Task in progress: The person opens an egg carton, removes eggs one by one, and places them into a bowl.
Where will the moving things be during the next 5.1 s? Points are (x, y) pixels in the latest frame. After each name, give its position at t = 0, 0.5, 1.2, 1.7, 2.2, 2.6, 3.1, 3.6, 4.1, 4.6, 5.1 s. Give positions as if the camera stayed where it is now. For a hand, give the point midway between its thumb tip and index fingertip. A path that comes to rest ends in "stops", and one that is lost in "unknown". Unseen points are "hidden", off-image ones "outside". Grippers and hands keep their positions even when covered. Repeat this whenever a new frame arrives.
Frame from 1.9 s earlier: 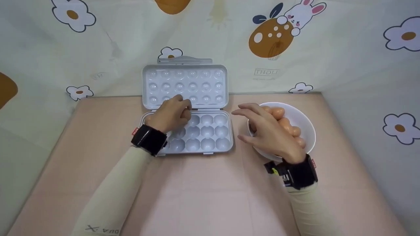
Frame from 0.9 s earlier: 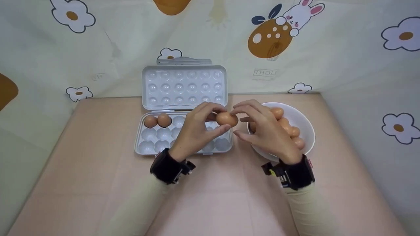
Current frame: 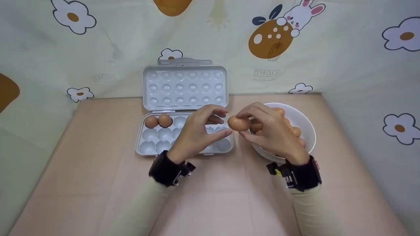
brown egg: (238, 123) (277, 122) (285, 142) (280, 150) stops
left hand: (227, 123) (218, 123) (215, 122) (214, 122) (211, 121) (205, 117) (191, 115) (172, 120) (164, 125) stops
right hand: (238, 127) (275, 126) (283, 148) (275, 155) (274, 150) (263, 130) (237, 123) (221, 123) (215, 129) (211, 132) (212, 132)

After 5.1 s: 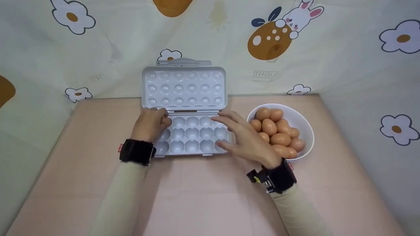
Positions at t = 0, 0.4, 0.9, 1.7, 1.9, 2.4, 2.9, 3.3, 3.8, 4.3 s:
brown egg: (166, 121) (167, 122) (179, 121) (205, 118) (210, 119) (217, 126) (261, 115) (291, 115) (292, 120) (293, 121)
left hand: (162, 123) (164, 121) (165, 120) (204, 119) (209, 120) (215, 126) (210, 121) (207, 121) stops
right hand: (211, 132) (212, 132) (212, 132) (214, 127) (214, 128) (214, 130) (258, 120) (288, 119) (289, 122) (292, 125)

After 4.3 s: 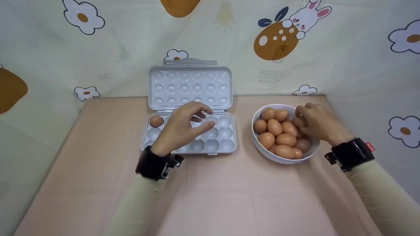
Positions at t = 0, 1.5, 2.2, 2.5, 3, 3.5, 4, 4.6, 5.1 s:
brown egg: (156, 121) hidden hidden hidden (161, 116) (196, 116) (220, 118) (227, 124) (239, 120)
left hand: (210, 120) (181, 110) (158, 122) (158, 122) (160, 120) (195, 119) (218, 120) (224, 123) (221, 121)
right hand: (297, 126) (227, 124) (222, 129) (222, 129) (223, 128) (223, 127) (225, 124) (224, 127) (237, 124)

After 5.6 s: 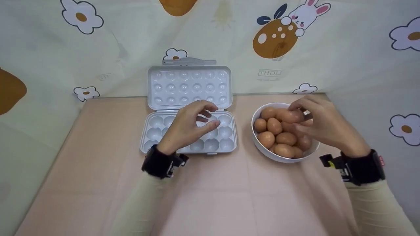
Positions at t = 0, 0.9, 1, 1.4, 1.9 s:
brown egg: (291, 115) (305, 132) (305, 132) (305, 132) hidden
right hand: (290, 121) (304, 138) stops

